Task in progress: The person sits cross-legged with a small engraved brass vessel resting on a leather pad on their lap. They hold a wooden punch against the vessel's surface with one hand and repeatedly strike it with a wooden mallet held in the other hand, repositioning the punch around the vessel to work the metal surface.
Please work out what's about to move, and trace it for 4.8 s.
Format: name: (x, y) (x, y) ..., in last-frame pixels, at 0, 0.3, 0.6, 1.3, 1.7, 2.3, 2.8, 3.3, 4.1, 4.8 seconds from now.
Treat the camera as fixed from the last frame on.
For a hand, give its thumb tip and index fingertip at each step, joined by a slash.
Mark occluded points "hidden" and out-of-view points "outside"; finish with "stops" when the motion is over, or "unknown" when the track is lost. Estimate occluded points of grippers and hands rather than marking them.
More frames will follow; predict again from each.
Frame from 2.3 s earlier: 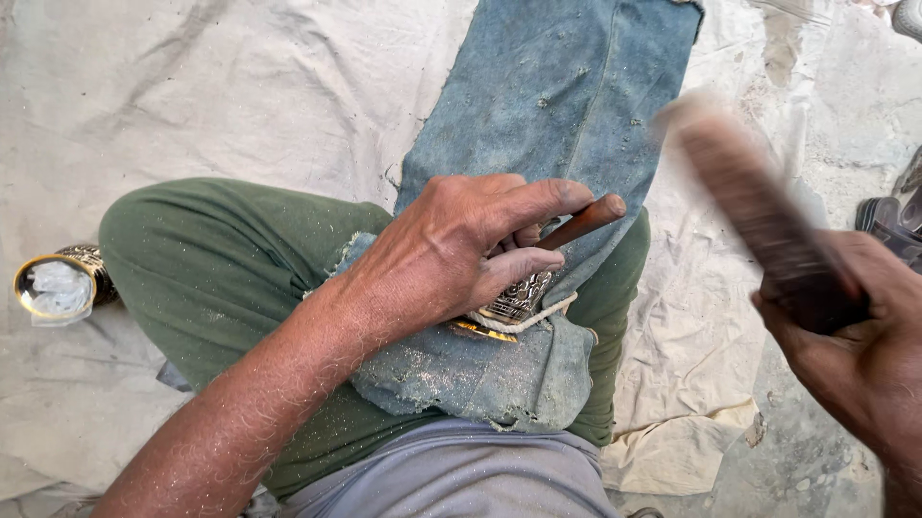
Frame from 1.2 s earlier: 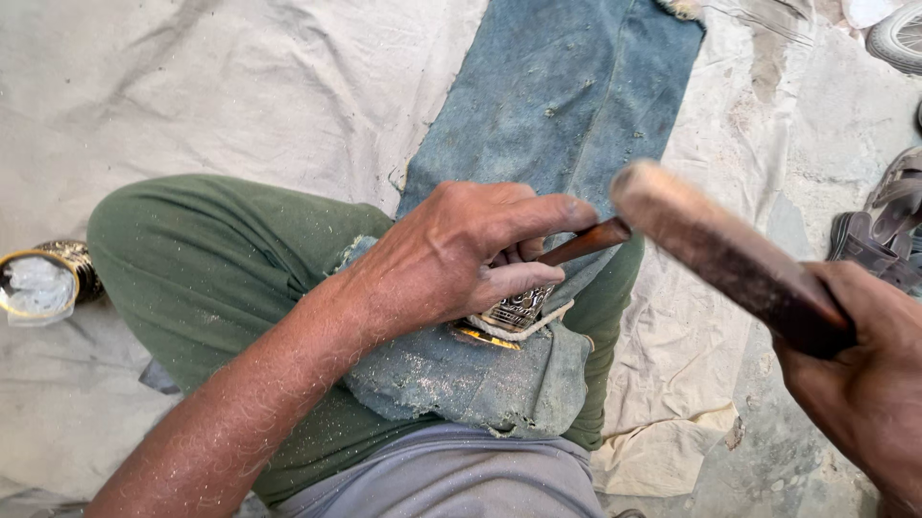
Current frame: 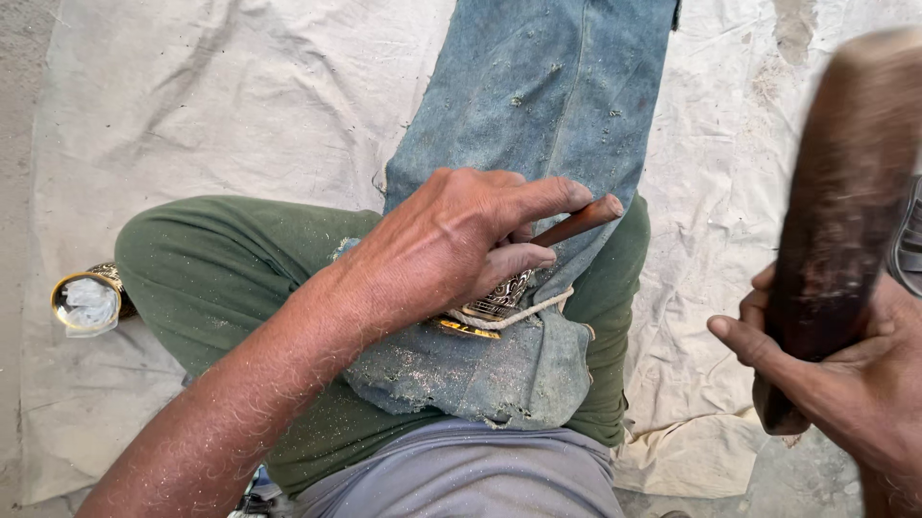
dark wooden mallet stick: (838, 216) (721, 271) (829, 229) (779, 304) (650, 386) (739, 411) (726, 368) (835, 222) (665, 267) (872, 226)
small wooden-handled punch: (571, 226) (565, 232) (560, 233) (460, 224) (430, 232) (381, 244) (507, 259) (500, 267) (500, 258) (506, 258)
left hand: (548, 267)/(593, 192) (548, 271)/(591, 199) (540, 269)/(581, 206) (464, 255)/(480, 206) (328, 192)/(296, 139) (411, 279)/(400, 221) (506, 302)/(524, 236) (506, 288)/(508, 229) (505, 286)/(509, 221) (508, 289)/(518, 227)
right hand: (727, 336)/(758, 294) (751, 317)/(760, 314) (739, 321)/(768, 306) (648, 338)/(688, 320) (569, 354)/(545, 349) (549, 356)/(584, 351) (594, 365)/(623, 351) (712, 351)/(721, 311) (763, 315)/(772, 271) (738, 314)/(756, 285)

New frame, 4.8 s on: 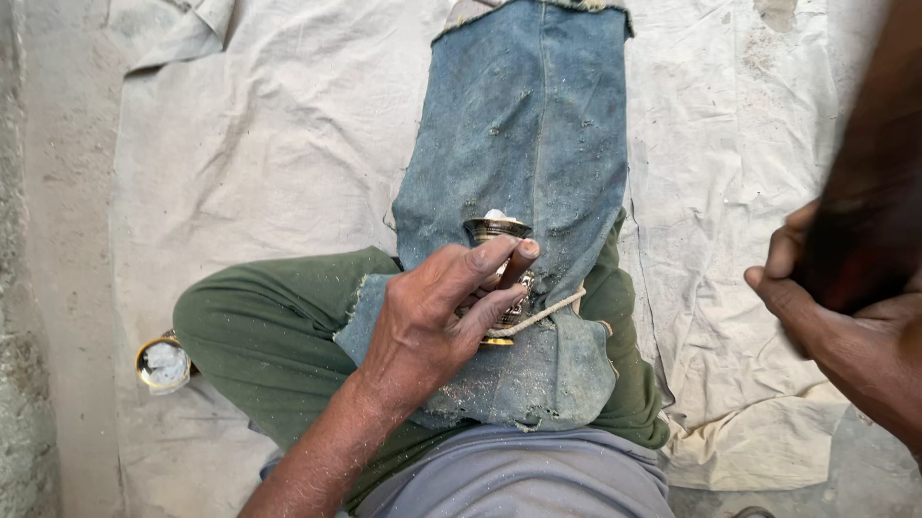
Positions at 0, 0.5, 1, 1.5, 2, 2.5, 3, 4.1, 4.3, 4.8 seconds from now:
dark wooden mallet stick: (876, 180) (720, 242) (634, 351) (635, 367) (625, 359) (688, 329) (679, 342) (725, 254) (729, 246) (602, 256)
small wooden-handled punch: (513, 270) (492, 296) (416, 243) (450, 242) (448, 250) (462, 239) (470, 237) (534, 238) (487, 229) (454, 250)
left hand: (521, 298)/(518, 241) (509, 311)/(498, 263) (441, 275)/(410, 211) (468, 279)/(449, 217) (466, 287)/(449, 229) (481, 279)/(466, 225) (490, 277)/(478, 229) (539, 278)/(540, 213) (501, 268)/(495, 207) (466, 284)/(457, 236)
right hand: (759, 289)/(772, 257) (736, 339)/(753, 304) (622, 389)/(652, 328) (640, 392)/(645, 321) (630, 397)/(615, 330) (688, 382)/(676, 318) (662, 368)/(644, 329) (633, 358)/(655, 295) (639, 348)/(658, 287) (554, 346)/(562, 273)

